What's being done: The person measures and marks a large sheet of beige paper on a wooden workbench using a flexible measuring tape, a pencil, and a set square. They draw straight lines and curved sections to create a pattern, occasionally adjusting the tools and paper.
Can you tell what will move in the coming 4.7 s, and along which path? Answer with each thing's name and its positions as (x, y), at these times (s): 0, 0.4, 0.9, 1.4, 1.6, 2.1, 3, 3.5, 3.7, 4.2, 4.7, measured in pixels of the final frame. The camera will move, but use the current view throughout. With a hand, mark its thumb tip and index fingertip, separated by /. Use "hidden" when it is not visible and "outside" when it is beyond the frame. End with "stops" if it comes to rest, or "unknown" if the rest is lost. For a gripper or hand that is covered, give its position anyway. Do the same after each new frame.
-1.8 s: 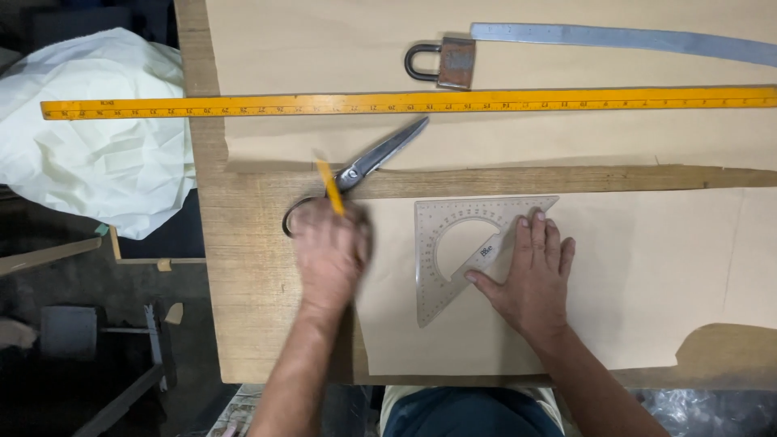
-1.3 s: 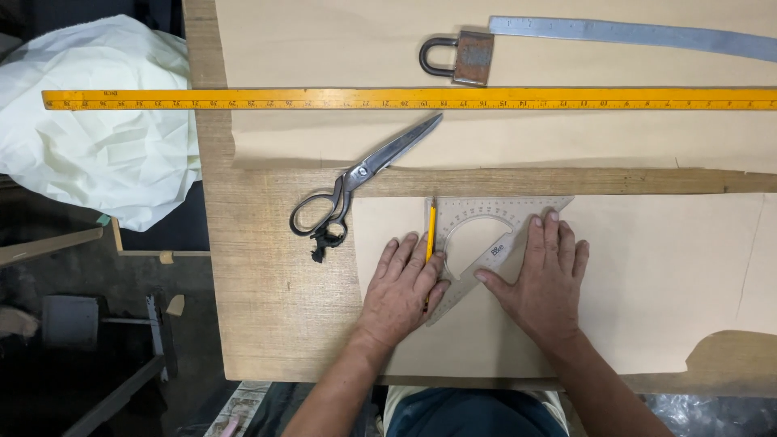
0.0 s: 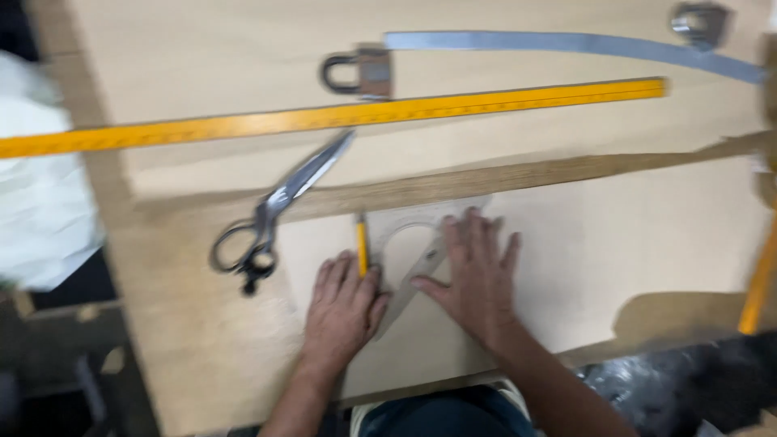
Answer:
yellow pencil: (363, 261) (346, 276) (365, 383) (366, 333) (367, 332) (367, 327) (416, 373) (420, 378) (417, 366) (421, 369) outside
clear triangular set square: (413, 246) (410, 245) (408, 237) (453, 216) (451, 260) (460, 267) (458, 267) stops
left hand: (387, 295)/(375, 266) (355, 296)/(342, 258) (375, 402)/(371, 373) (384, 350)/(372, 327) (383, 345)/(372, 323) (383, 344)/(370, 321) (435, 393)/(421, 361) (436, 398)/(419, 361) (435, 383)/(419, 348) (435, 384)/(422, 350) outside
right hand: (413, 283)/(450, 218) (407, 290)/(450, 220) (406, 292)/(449, 222) (463, 277)/(503, 204) (462, 315)/(500, 243) (456, 337)/(505, 268) (457, 337)/(504, 269) (457, 338)/(504, 270) (458, 337)/(505, 269) (457, 336)/(504, 269) (454, 333)/(505, 262)

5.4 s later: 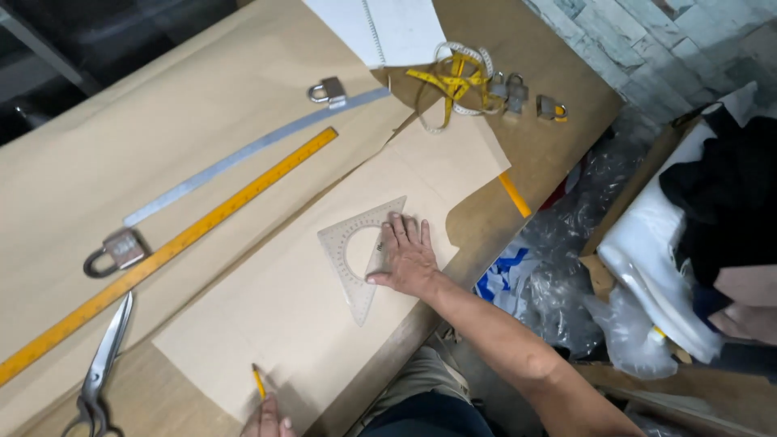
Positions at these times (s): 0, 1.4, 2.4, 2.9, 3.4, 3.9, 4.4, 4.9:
yellow pencil: (261, 385) (371, 248) (307, 355) (292, 366) (330, 394) (321, 390) (322, 387) (312, 397)
clear triangular set square: (363, 249) (380, 237) stops
yellow and white flexible measuring tape: (454, 83) (467, 39) (272, 300) (251, 355) (265, 369) (261, 373) (272, 348) (269, 352)
left hand: (286, 415)/(271, 390) (410, 264)/(391, 256) (211, 385)/(224, 379) (208, 366)/(171, 352) (196, 364)/(161, 350) (195, 365)/(159, 351) (230, 373)/(170, 351) (233, 379)/(172, 353)
right hand: (369, 281)/(376, 225) (380, 249)/(393, 250) (313, 367)/(318, 376) (289, 387)/(296, 394) (328, 410)/(331, 404) (315, 406)/(324, 406) (317, 407)/(330, 400) (309, 413)/(323, 404)

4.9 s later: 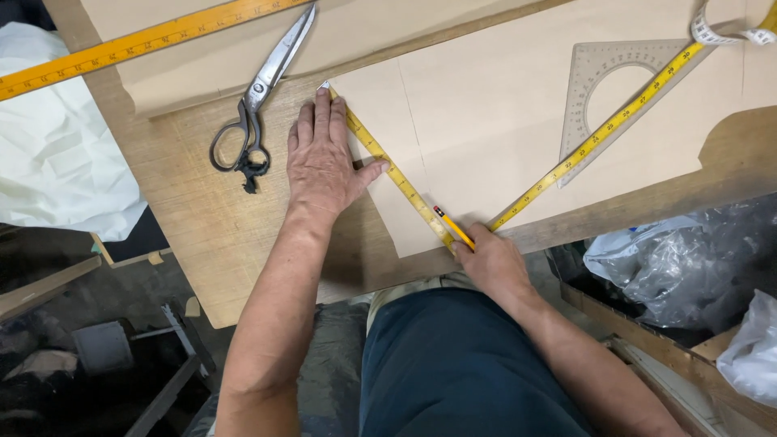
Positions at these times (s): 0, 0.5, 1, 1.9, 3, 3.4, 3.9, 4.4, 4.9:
yellow pencil: (455, 229) (466, 239) (470, 252) (449, 246) (476, 257) (476, 257) (484, 265) (508, 263) (585, 183)
clear triangular set square: (617, 92) (617, 92) (617, 92) (617, 92) (617, 92) (617, 92) (617, 92) (617, 92) (640, 64)
yellow and white flexible measuring tape: (549, 180) (551, 184) (550, 189) (549, 190) (555, 190) (557, 189) (560, 185) (578, 175) (663, 134)
left hand: (387, 167)/(337, 102) (394, 176)/(337, 103) (393, 176)/(336, 103) (389, 178)/(355, 126) (431, 219)/(403, 176) (432, 218)/(403, 175) (433, 219)/(404, 175) (434, 220)/(406, 174) (439, 221)/(410, 172)
right hand: (450, 243)/(459, 240) (464, 248)/(466, 254) (450, 236)/(441, 220) (441, 232)/(439, 210) (457, 237)/(449, 222) (454, 235)/(446, 224) (460, 240)/(454, 230) (493, 235)/(486, 220) (557, 177)/(584, 141)

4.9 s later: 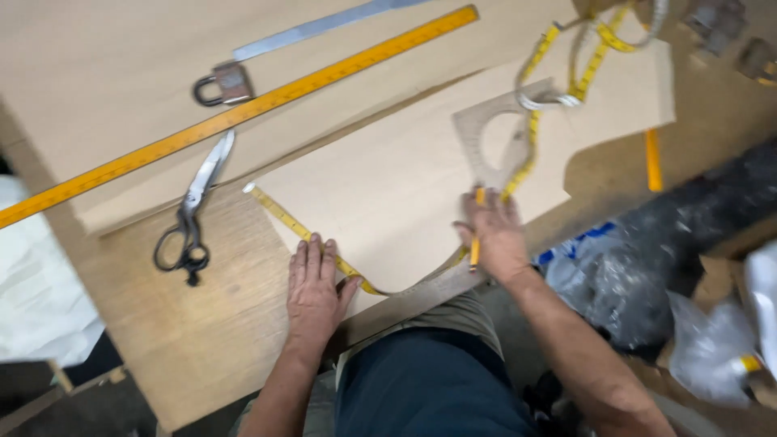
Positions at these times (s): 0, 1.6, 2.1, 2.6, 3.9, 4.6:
yellow pencil: (477, 228) (555, 161) (543, 185) (472, 244) (435, 286) (434, 285)
clear triangular set square: (499, 134) (546, 105) (546, 113) stops
yellow and white flexible measuring tape: (516, 182) (602, 95) (587, 99) (551, 152) (531, 180) (523, 190)
right hand: (456, 227)/(466, 196) (553, 170)/(543, 160) (529, 183)/(526, 154) (458, 239)/(454, 229) (419, 275)/(414, 252) (421, 275)/(417, 255)

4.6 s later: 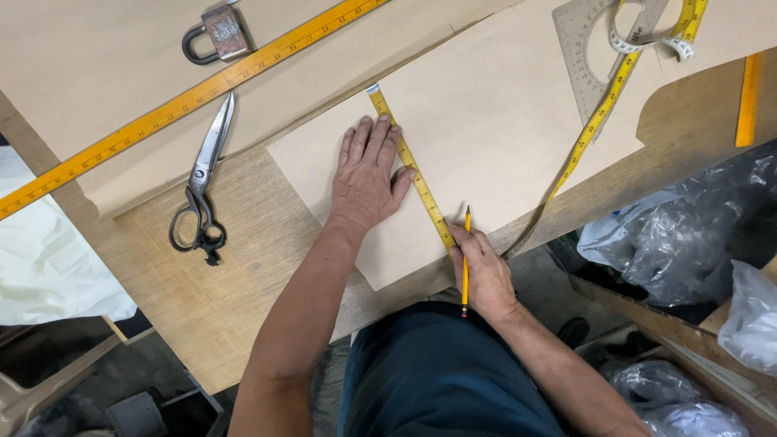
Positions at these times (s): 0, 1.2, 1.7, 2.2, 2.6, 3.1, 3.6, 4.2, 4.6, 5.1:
yellow pencil: (466, 261) (470, 260) (493, 239) (477, 233) (483, 239) (525, 238) (591, 134) (707, 45) (695, 62) (630, 96)
clear triangular set square: (606, 40) (606, 40) (606, 40) (606, 40) (606, 40) (606, 40) (604, 29) outside outside outside
yellow and white flexible measuring tape: (578, 151) (585, 129) (577, 145) (577, 153) (577, 154) (593, 131) (646, 60) outside outside (745, 6)
cut beige paper pattern piece: (516, 115) (516, 115) (516, 115) (516, 115) (516, 115) (516, 115) (516, 115) (544, 102) (508, 133) (517, 127)
left hand: (414, 172)/(395, 128) (416, 166)/(398, 123) (427, 185)/(402, 126) (429, 183)/(402, 126) (428, 183)/(402, 127) (431, 185)/(405, 126) (423, 182)/(395, 123) (543, 129)/(502, 79) (479, 181)/(438, 133) (518, 167)/(486, 110)
right hand: (451, 250)/(447, 228) (455, 250)/(454, 222) (467, 213)/(454, 197) (457, 214)/(447, 201) (464, 220)/(455, 208) (515, 215)/(509, 191) (564, 124)/(583, 85) (684, 34)/outside (673, 55)/(699, 13) (601, 95)/(620, 49)

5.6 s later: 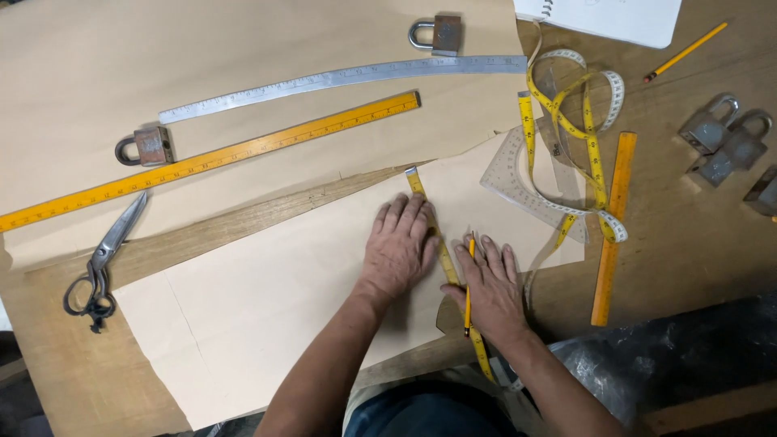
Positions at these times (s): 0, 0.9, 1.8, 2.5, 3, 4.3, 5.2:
yellow pencil: (469, 284) (474, 286) (493, 297) (490, 298) (507, 310) (483, 295) (478, 284)
left hand: (439, 240)/(428, 203) (434, 231)/(417, 188) stops
right hand: (441, 287)/(457, 245) (446, 288)/(460, 248) (472, 276)/(464, 262) (468, 273)/(462, 260) (493, 287)/(492, 265) (465, 273)/(459, 258) (462, 260)/(455, 246)

